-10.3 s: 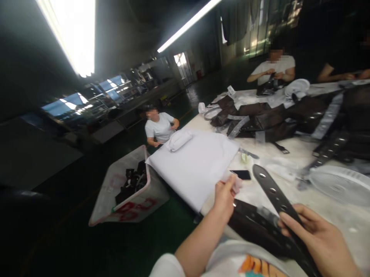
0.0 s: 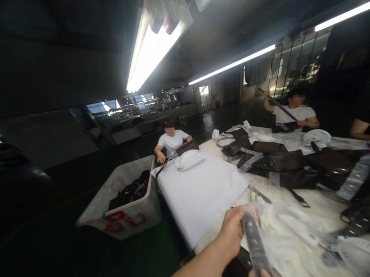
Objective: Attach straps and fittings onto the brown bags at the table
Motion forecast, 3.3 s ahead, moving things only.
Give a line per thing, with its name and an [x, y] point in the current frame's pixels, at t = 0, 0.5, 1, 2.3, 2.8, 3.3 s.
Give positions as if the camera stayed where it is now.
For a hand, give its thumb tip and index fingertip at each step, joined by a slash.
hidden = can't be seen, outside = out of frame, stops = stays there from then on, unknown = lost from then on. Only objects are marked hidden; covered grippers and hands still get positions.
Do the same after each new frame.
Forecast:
brown bag with eyelet strap: [246, 263] [251, 264] outside outside [256, 270] outside
long clear plastic strap sleeve: [254, 239] [263, 239] [280, 257] [283, 258] [267, 247] [279, 251]
left hand: [250, 211]/[259, 216] [260, 219]/[271, 224] [276, 235]/[287, 244] [275, 222]/[276, 227] [258, 224]/[270, 232] [270, 230]/[282, 237]

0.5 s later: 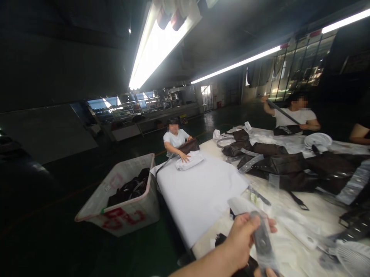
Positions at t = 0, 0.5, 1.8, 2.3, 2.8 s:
brown bag with eyelet strap: [249, 263] outside outside [253, 269] outside
long clear plastic strap sleeve: [261, 239] [277, 256] [280, 258] [265, 247] [277, 251]
left hand: [259, 219]/[269, 224] [274, 235]/[284, 244] [273, 222]/[274, 228] [257, 224]/[268, 232] [269, 230]/[279, 237]

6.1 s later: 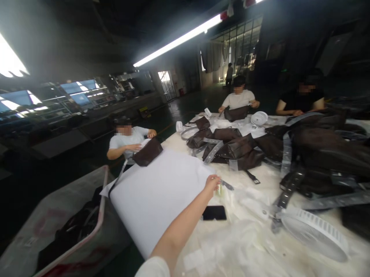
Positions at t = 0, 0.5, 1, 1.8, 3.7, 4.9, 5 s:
brown bag with sleeved strap and buckle: [242, 153] [240, 150] [237, 197] outside outside outside outside
left hand: [220, 178]/[216, 176] [231, 148]/[227, 144] [212, 202]/[219, 203] outside outside outside outside

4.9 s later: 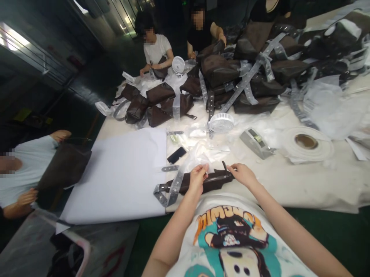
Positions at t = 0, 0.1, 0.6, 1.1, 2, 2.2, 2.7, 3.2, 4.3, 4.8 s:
brown bag with sleeved strap and buckle: [205, 182] [205, 181] [199, 180] [197, 181] [198, 181] [199, 181] [196, 181] [197, 181] [195, 188] [191, 192]
small clear plastic zipper-pull wrap: [209, 166] [213, 165] [210, 162] [214, 164] [224, 174] [224, 172] [221, 173] [221, 174] hidden hidden
left hand: [209, 164]/[206, 169] [209, 161]/[207, 164] [207, 156]/[207, 160] [214, 159]/[213, 164] [227, 172]/[224, 172] [226, 171]/[223, 172] [224, 171]/[220, 172] [224, 172]/[220, 171] [226, 176]/[220, 176] unknown
right hand: [227, 165]/[229, 170] [224, 166]/[225, 171] [221, 169]/[221, 171] [221, 168]/[220, 170] [229, 175]/[229, 177] [228, 174]/[228, 175] [226, 176]/[223, 179] [225, 177]/[223, 182] [222, 182]/[221, 175] [199, 176]/[196, 168]

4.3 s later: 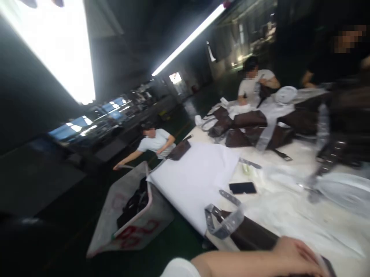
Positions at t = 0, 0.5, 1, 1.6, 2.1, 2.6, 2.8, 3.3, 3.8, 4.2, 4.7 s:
brown bag with sleeved strap and buckle: [257, 239] [248, 236] [262, 237] [268, 230] [264, 227] [267, 226] [266, 224] [267, 226] [265, 229] [266, 227] [262, 227]
small clear plastic zipper-pull wrap: hidden hidden [310, 249] [322, 254] [319, 253] [323, 254] [320, 253] [325, 251] [320, 254] [321, 256] [312, 248]
piece of clear tape: hidden hidden hidden hidden hidden outside outside [335, 258] [328, 257] [354, 262] [316, 252]
right hand: [316, 275]/[316, 263] [270, 230]/[266, 216] [315, 266]/[305, 249] outside outside outside outside [331, 259]/[336, 269] [320, 256]/[323, 257] [364, 264]/[358, 268] [318, 258]/[310, 253]

